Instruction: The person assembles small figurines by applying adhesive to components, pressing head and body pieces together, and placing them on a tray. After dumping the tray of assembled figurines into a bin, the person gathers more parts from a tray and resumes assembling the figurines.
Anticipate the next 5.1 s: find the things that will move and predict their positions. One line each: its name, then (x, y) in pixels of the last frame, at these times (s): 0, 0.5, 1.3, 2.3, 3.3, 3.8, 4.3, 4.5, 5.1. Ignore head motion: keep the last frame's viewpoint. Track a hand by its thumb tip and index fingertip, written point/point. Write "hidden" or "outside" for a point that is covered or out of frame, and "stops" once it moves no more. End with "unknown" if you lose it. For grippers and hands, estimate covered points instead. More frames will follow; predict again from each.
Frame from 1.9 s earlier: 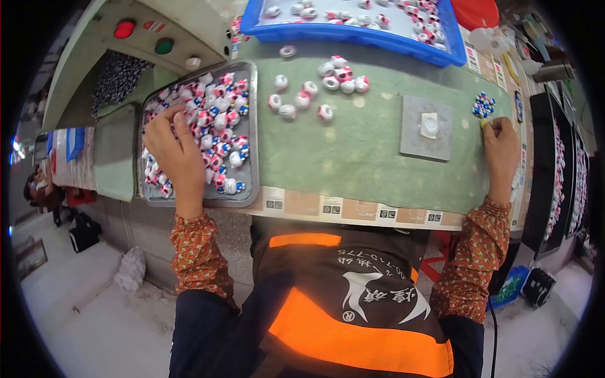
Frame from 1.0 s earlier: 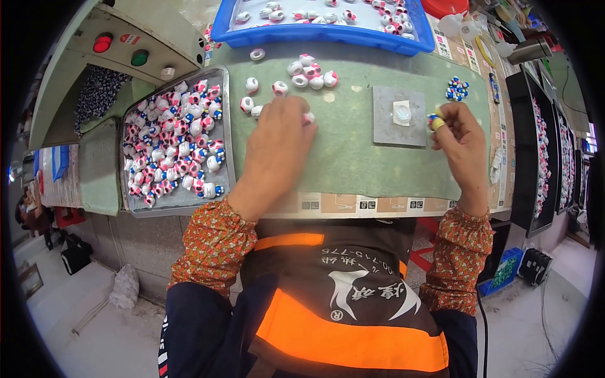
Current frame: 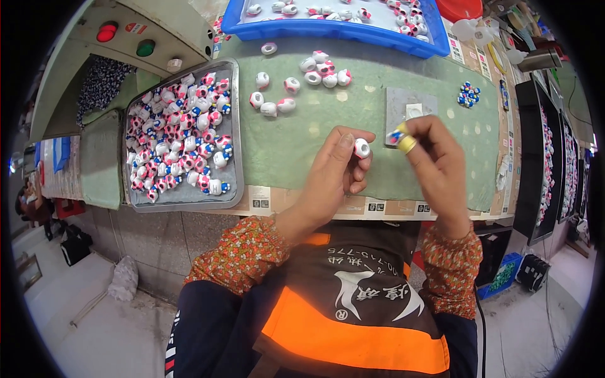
white and pink figurine head: (361, 147) (361, 161) (301, 127) hidden hidden hidden hidden hidden hidden
white and pink figurine head: (286, 105) (286, 105) (286, 105) (290, 105) (341, 128) (347, 141) (359, 148) (359, 153) (356, 158)
small blue figurine body: (395, 136) (367, 163) (311, 131) hidden hidden hidden hidden hidden hidden
small blue figurine body: hidden hidden hidden (464, 119) (424, 119) (416, 114) (376, 150) (368, 155) (362, 162)
left hand: (346, 135)/(370, 138) (348, 151)/(365, 153) (284, 112)/(309, 121) (290, 109)/(283, 98) (338, 128)/(353, 119) (336, 127)/(364, 138) (344, 134)/(370, 142) (346, 142)/(369, 149) (343, 151)/(362, 154)
right hand: (405, 142)/(405, 134) (374, 171)/(379, 166) (434, 127)/(434, 124) (463, 121)/(467, 114) (434, 123)/(434, 113) (428, 119)/(426, 112) (386, 158)/(387, 150) (373, 163)/(378, 155) (363, 170)/(371, 164)

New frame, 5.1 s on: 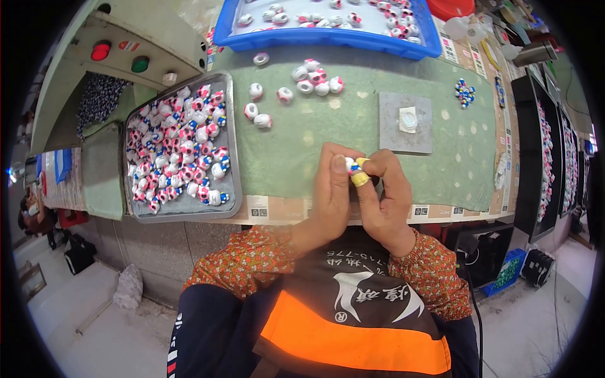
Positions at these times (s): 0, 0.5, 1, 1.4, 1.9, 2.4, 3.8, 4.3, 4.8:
white and pink figurine head: (349, 164) (187, 125) hidden hidden hidden hidden hidden hidden hidden
white and pink figurine head: (263, 121) (263, 121) (263, 121) (265, 122) (281, 128) (330, 144) (349, 151) (347, 152) (346, 163)
small blue figurine body: (355, 168) (197, 124) hidden hidden hidden hidden hidden hidden hidden
small blue figurine body: hidden hidden hidden (462, 117) (451, 132) (452, 132) (409, 115) (393, 131) (354, 165)
left hand: (336, 159)/(356, 159) (172, 119)/(198, 116) (181, 120)/(185, 114) (270, 129)/(261, 115) (269, 122)/(289, 117) (319, 130)/(342, 131) (337, 137)/(363, 142) (332, 139)/(355, 145) (334, 154)/(352, 155)
right hand: (357, 175)/(364, 169) (470, 102)/(472, 101) (462, 95)/(467, 92) (459, 121)/(463, 109) (453, 137)/(456, 130) (453, 137)/(456, 129) (419, 119)/(420, 112) (402, 135)/(402, 132) (359, 173)/(365, 168)

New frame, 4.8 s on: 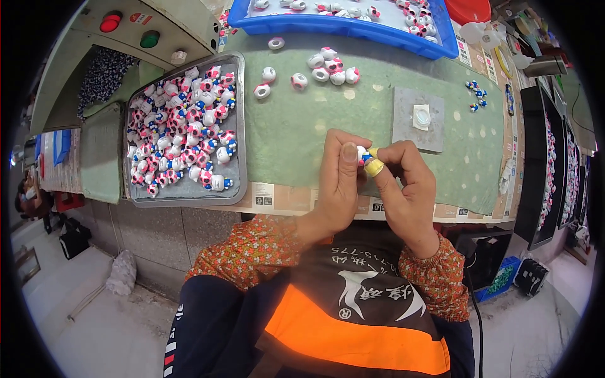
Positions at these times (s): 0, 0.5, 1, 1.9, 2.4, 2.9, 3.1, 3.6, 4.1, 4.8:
white and pink figurine head: (360, 155) (359, 154) (225, 100) hidden hidden hidden hidden hidden hidden hidden
white and pink figurine head: (262, 91) (262, 91) (262, 91) (265, 90) (300, 106) (322, 121) (330, 126) (348, 140) (360, 147) (364, 154)
small blue figurine body: (367, 158) (364, 158) (235, 101) hidden hidden hidden hidden hidden hidden hidden
small blue figurine body: hidden hidden hidden (472, 112) (455, 114) (432, 118) (425, 115) (426, 117) (390, 143) (371, 157)
left hand: (348, 145)/(365, 147) (346, 150)/(361, 150) (208, 91)/(235, 91) (266, 98)/(257, 86) (308, 117)/(290, 98) (326, 126)/(340, 128) (331, 128)/(348, 127) (342, 134)/(355, 131) (350, 143)/(365, 134) (358, 152)/(367, 143)
right hand: (371, 167)/(377, 162) (366, 167)/(371, 162) (471, 112)/(471, 116) (472, 115)/(476, 109) (476, 122)/(478, 116) (440, 122)/(440, 114) (434, 121)/(434, 112) (433, 122)/(434, 115) (397, 149)/(399, 139) (378, 163)/(381, 157)

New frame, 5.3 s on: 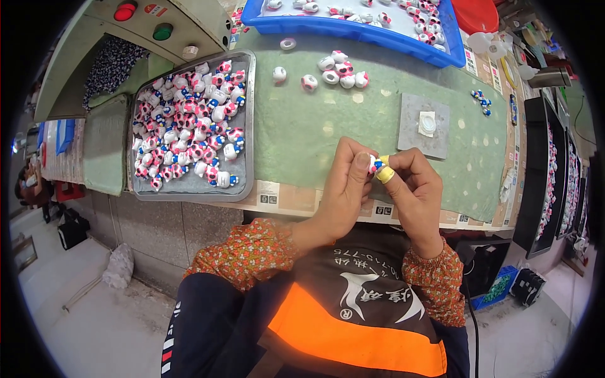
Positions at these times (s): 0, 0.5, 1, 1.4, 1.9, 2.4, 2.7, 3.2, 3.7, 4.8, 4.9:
left hand: (363, 154)/(372, 164) (358, 151)/(366, 159) (180, 120)/(179, 118) (237, 110)/(236, 83) (183, 127)/(176, 99) (247, 111)/(251, 80) (325, 131)/(341, 107) (327, 140)/(338, 119) (327, 119)/(336, 100) (367, 93)/(356, 78) (373, 98)/(360, 85)
right hand: (383, 172)/(387, 168) (376, 167)/(381, 166) (419, 153)/(417, 159) (407, 159)/(408, 164) (456, 148)/(453, 152) (494, 111)/(495, 102) (471, 97)/(473, 84) (466, 153)/(469, 139) (465, 161)/(464, 150) (458, 163)/(459, 149) (460, 159)/(462, 147)

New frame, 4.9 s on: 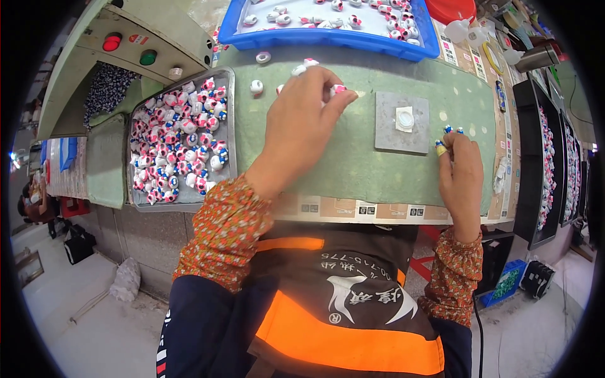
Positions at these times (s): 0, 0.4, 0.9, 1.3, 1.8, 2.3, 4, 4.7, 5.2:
white and pink figurine head: (337, 92) (346, 135) (357, 147) (355, 148) (354, 161) (354, 162) hidden hidden hidden
white and pink figurine head: (317, 92) (317, 92) (317, 92) (317, 92) (317, 92) (317, 92) (321, 113) (351, 148) (359, 148)
small blue figurine body: (439, 144) (412, 122) (405, 118) (378, 147) (362, 163) (360, 164) hidden hidden hidden
small blue figurine body: hidden hidden hidden (445, 129) (445, 129) (445, 129) (415, 120) (407, 117) (399, 134)
left hand: (346, 101)/(333, 89) (340, 127)/(356, 125) (348, 139)/(368, 143) (343, 139)/(366, 141) (345, 153)/(360, 158) (342, 158)/(356, 158) (324, 117)/(317, 104) (347, 144)/(365, 143) (345, 138)/(370, 140)
right hand: (446, 153)/(446, 140) (423, 125)/(422, 118) (418, 121)/(417, 115) (392, 150)/(393, 144) (365, 171)/(371, 167) (360, 172)/(367, 168) (425, 126)/(425, 117) (421, 124)/(417, 113) (406, 138)/(409, 133)

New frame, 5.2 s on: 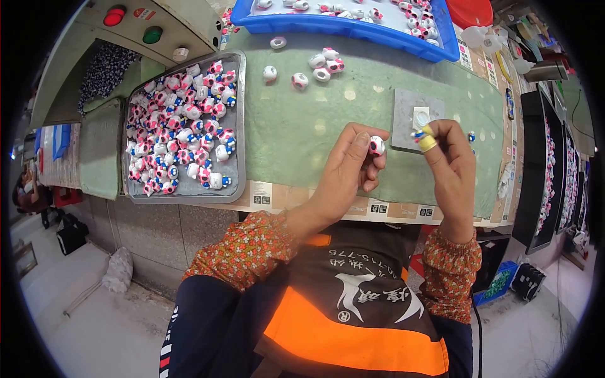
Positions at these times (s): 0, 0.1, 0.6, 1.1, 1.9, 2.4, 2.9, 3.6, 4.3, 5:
white and pink figurine head: (376, 146) (375, 146) (372, 155) (365, 156) hidden hidden hidden hidden hidden hidden
white and pink figurine head: (300, 81) (300, 81) (300, 81) (300, 81) (300, 81) (299, 79) (313, 83) (365, 143) (369, 151) (372, 160)
small blue figurine body: (419, 135) (404, 144) (381, 156) (373, 158) hidden hidden hidden hidden hidden hidden
small blue figurine body: (464, 148) (464, 148) (464, 148) (464, 148) (461, 151) (457, 146) (445, 125) (422, 118) (381, 153) (380, 156)
left hand: (363, 134)/(386, 138) (361, 136)/(384, 139) (361, 148)/(379, 150) (352, 148)/(372, 150) (190, 106)/(193, 101) (305, 83)/(291, 75) (321, 90)/(319, 77) (357, 130)/(374, 135) (355, 139)/(372, 143) (360, 153)/(370, 148)
right hand: (423, 139)/(426, 134) (412, 147)/(415, 142) (382, 164)/(390, 164) (373, 162)/(379, 163) (466, 162)/(465, 147) (461, 154)/(461, 142) (447, 132)/(447, 125) (435, 123)/(434, 117) (385, 162)/(390, 157) (385, 175)/(392, 168)

